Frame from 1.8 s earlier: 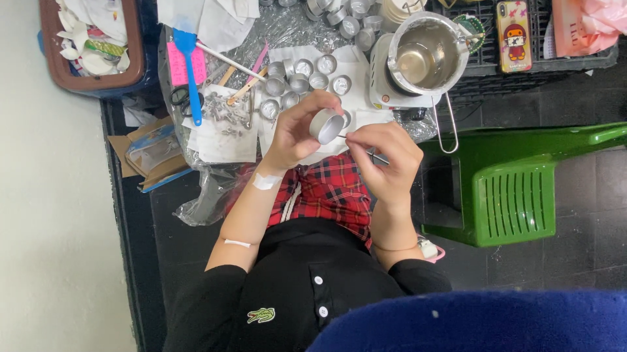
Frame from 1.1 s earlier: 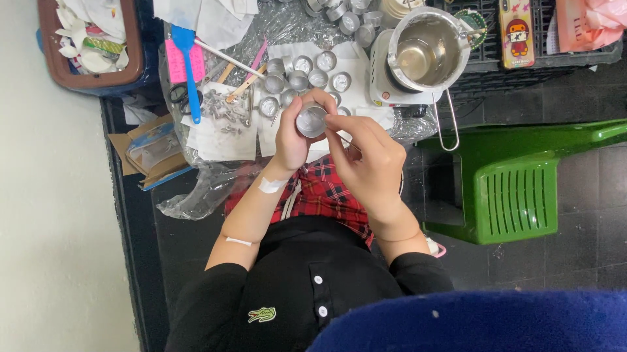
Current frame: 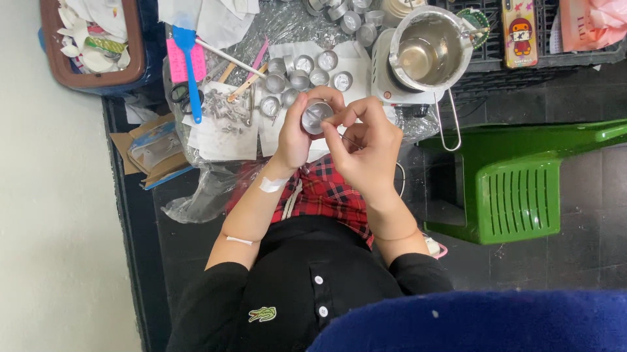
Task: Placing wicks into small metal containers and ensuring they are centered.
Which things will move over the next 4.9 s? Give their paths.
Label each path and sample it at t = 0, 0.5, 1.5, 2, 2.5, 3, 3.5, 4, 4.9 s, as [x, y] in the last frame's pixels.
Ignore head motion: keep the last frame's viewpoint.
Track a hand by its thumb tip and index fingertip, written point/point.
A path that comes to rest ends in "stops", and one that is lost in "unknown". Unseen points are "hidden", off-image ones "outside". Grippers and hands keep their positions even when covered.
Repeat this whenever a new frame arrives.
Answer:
small aluminum tealight cup: [316, 116] [313, 117] [311, 107] [308, 99] [303, 102] [309, 115] [304, 113] [307, 109] [314, 108]
thin metal pick tool: [327, 124] [322, 119] [322, 111] [321, 100] [333, 104] [329, 104] [325, 108] [326, 107] [334, 105]
left hand: [300, 92]/[336, 107] [302, 87]/[343, 96] [299, 82]/[344, 80] [295, 73]/[339, 70] [290, 77]/[337, 75] [300, 85]/[343, 97] [303, 84]/[334, 109] [308, 82]/[313, 117] [316, 78]/[312, 120]
right hand: [327, 123]/[349, 124] [330, 121]/[349, 127] [339, 119]/[333, 111] [331, 104]/[335, 105] [335, 109]/[338, 100] [336, 111]/[340, 107] [341, 114]/[337, 107] [334, 111]/[337, 103] [343, 108]/[347, 101]

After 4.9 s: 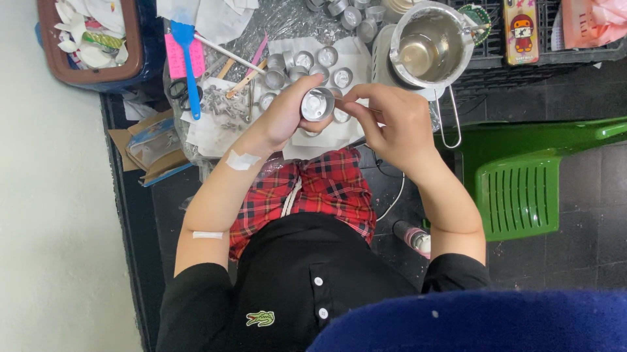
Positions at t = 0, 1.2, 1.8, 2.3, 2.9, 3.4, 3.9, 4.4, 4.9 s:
small aluminum tealight cup: [316, 105] [313, 110] [317, 109] [319, 111] [317, 106] [382, 61] [328, 52] [291, 45] [302, 58]
thin metal pick tool: [337, 102] [335, 108] [336, 109] [332, 111] [477, 50] [497, 47] [494, 59] [442, 70] [411, 86]
left hand: [320, 75]/[315, 117] [321, 77]/[338, 123] [326, 85]/[332, 127] [327, 80]/[337, 120] [322, 74]/[329, 130] [390, 33]/[400, 56] unknown
right hand: [346, 105]/[350, 98] [353, 112]/[344, 103] [362, 116]/[343, 104] [368, 118]/[348, 108] [481, 62]/[481, 61] [500, 62]/[496, 58] [499, 69]/[494, 70] [448, 85]/[442, 82] [416, 100]/[410, 96]

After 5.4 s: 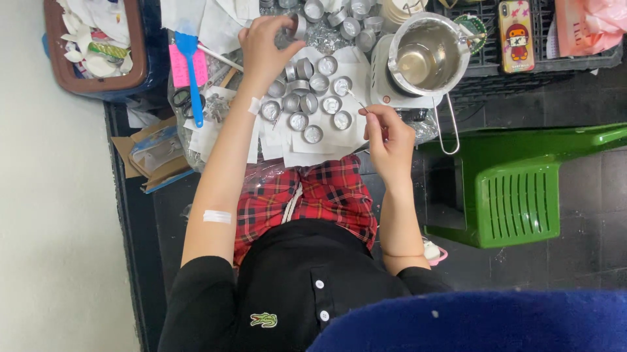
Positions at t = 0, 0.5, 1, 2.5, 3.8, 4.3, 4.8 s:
small aluminum tealight cup: [295, 25] [287, 27] [304, 100] [285, 99] [282, 109] [293, 117] [293, 122]
thin metal pick tool: [359, 103] [349, 109] [335, 79] [452, 41] [378, 77] [304, 111] [302, 112]
left hand: [302, 44]/[290, 24] [298, 46]/[280, 25] [312, 124]/[305, 85] [267, 98]/[293, 83] [261, 106]/[291, 88] [271, 113]/[295, 98] [275, 115]/[298, 105]
right hand: [371, 114]/[365, 112] [357, 117]/[350, 115] [338, 92]/[332, 89] [449, 67]/[448, 48] [383, 82]/[378, 70] [314, 117]/[312, 110] [316, 113]/[312, 108]

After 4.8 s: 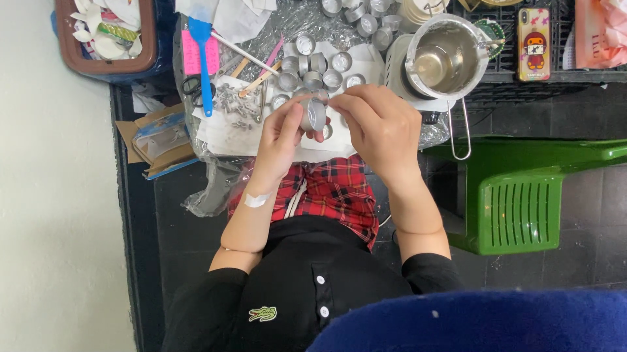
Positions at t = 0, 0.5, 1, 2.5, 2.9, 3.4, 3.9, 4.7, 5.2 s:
small aluminum tealight cup: [312, 114] [315, 117] [329, 112] [461, 34] [456, 36] [458, 31] [456, 37] [457, 21] [313, 70]
thin metal pick tool: [327, 104] [326, 109] [337, 97] [474, 54] [472, 53] [469, 48] [470, 44] [473, 54] [470, 57]
left hand: [296, 106]/[318, 97] [297, 104]/[325, 104] [310, 96]/[335, 99] [450, 10]/[436, 29] [445, 12]/[440, 21] [444, 6]/[445, 34] [446, 11]/[438, 33] [451, 22]/[439, 24] [318, 77]/[307, 53]
right hand: [341, 106]/[339, 100] [337, 114]/[337, 110] [349, 105]/[347, 98] [483, 73]/[478, 49] [471, 56]/[480, 72] [470, 54]/[475, 72] [473, 51]/[478, 50] [482, 67]/[480, 65] [473, 65]/[479, 69]

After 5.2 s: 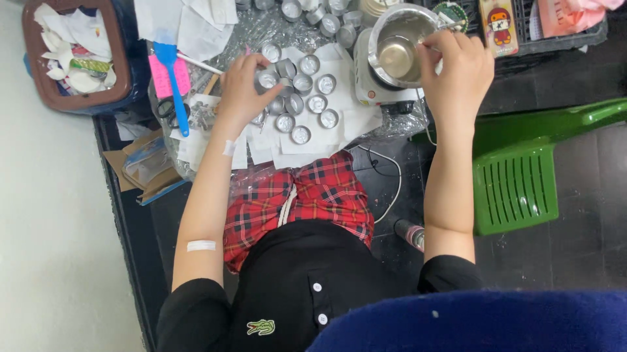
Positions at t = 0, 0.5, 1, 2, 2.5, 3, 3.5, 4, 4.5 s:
small aluminum tealight cup: hidden hidden [240, 19] [267, 116] [261, 115] [265, 117] [273, 115] stops
thin metal pick tool: [416, 44] [340, 107] [286, 54] [290, 115] [287, 119] [284, 122] [287, 117] stops
left hand: [282, 85]/[266, 64] [248, 8]/outside [253, 37]/[245, 25] [265, 130]/[268, 93] [264, 128]/[261, 101] [274, 124]/[271, 103] [276, 130]/[272, 122] [281, 133]/[275, 133] [284, 134]/[280, 132]
right hand: [422, 51]/[427, 54] [345, 107]/[339, 100] [292, 59]/[286, 54] [298, 118]/[298, 112] [294, 125]/[295, 117] [288, 126]/[289, 118] [293, 124]/[292, 116] [295, 126]/[295, 117] [297, 127]/[298, 120]

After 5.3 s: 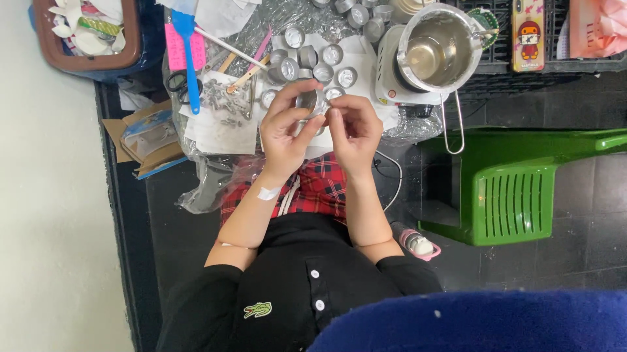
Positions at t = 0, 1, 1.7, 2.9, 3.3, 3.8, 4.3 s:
small aluminum tealight cup: [312, 104] [425, 55] [471, 8] [393, 74] [368, 81] [363, 92] [360, 102]
thin metal pick tool: [328, 104] [432, 68] [489, 34] [460, 51] [414, 68] [377, 98] [442, 72]
left hand: [323, 117]/[315, 117] [426, 76]/[429, 70] [463, 33]/[468, 27] [380, 93]/[389, 85] [365, 105]/[359, 95] [370, 114]/[354, 65] [368, 123]/[351, 83]
right hand: [332, 110]/[337, 102] [429, 79]/[438, 71] [483, 46]/[492, 40] [457, 55]/[460, 57] [414, 82]/[414, 68] [382, 101]/[382, 99] [447, 74]/[446, 70]

